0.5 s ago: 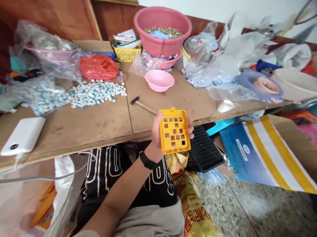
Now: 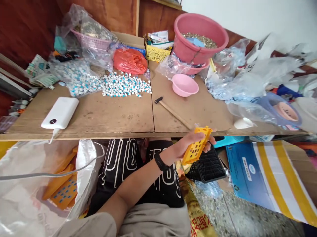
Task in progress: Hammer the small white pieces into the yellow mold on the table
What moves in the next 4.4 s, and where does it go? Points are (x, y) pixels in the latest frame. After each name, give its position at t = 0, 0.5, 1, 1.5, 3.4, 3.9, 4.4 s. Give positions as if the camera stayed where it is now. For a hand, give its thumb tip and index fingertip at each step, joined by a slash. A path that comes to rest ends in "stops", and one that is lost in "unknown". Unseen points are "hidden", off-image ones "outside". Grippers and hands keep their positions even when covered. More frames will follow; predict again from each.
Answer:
yellow plastic mold: (197, 145) (180, 120) (154, 106) (163, 104) (152, 110) (137, 110) (139, 108)
left hand: (202, 134)/(216, 135) (196, 151)/(177, 101) (162, 131)/(142, 84) (171, 135)/(150, 82) (160, 114)/(145, 94) (133, 102)/(131, 107) (149, 117)/(148, 112)

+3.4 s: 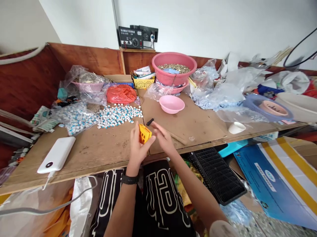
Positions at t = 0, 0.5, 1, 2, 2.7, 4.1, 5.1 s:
yellow plastic mold: (145, 134) (132, 136) (135, 134) (136, 133) (137, 135) (140, 134) (144, 141)
small wooden-handled hammer: (166, 131) (163, 131) (159, 135) (151, 145) (145, 145) (155, 145) (154, 151)
left hand: (152, 137)/(137, 121) (127, 130)/(127, 134) (145, 141)/(143, 135) (135, 136)/(137, 131) (133, 137)/(131, 133) (137, 138)/(136, 130) (136, 140)/(139, 135)
right hand: (154, 129)/(151, 124) (170, 139)/(172, 139) unknown

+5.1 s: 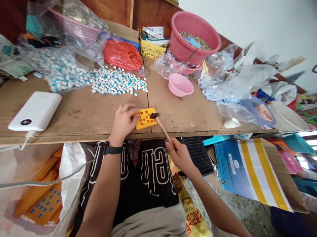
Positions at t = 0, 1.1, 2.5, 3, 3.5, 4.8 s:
yellow plastic mold: (146, 118) (145, 113) (146, 111) (135, 109) (110, 117) (137, 107)
small wooden-handled hammer: (163, 130) (167, 136) (169, 131) (169, 130) (171, 131) (165, 107)
left hand: (137, 115)/(140, 111) (148, 122)/(138, 107) (141, 113)/(141, 106) (137, 119)/(130, 107) (108, 112)/(129, 105) (130, 107)/(131, 104)
right hand: (166, 143)/(167, 147) (167, 147)/(163, 150) (163, 141)/(157, 143) (163, 141)/(158, 143) (165, 140)/(160, 142) (165, 113)/(162, 119)

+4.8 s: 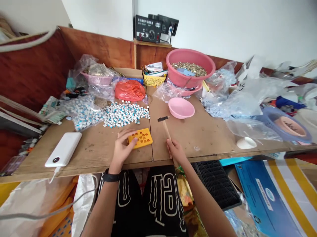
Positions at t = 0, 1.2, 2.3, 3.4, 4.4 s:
small wooden-handled hammer: (167, 133) (167, 133) (155, 150) (160, 137) (160, 136)
left hand: (135, 137)/(136, 134) (133, 134)/(131, 138) (126, 141)/(125, 144) (121, 127)/(123, 125) (136, 135)/(136, 134)
right hand: (167, 140)/(166, 145) (167, 144)/(165, 146) (159, 162)/(160, 165) (160, 148)/(158, 152) (161, 145)/(159, 149)

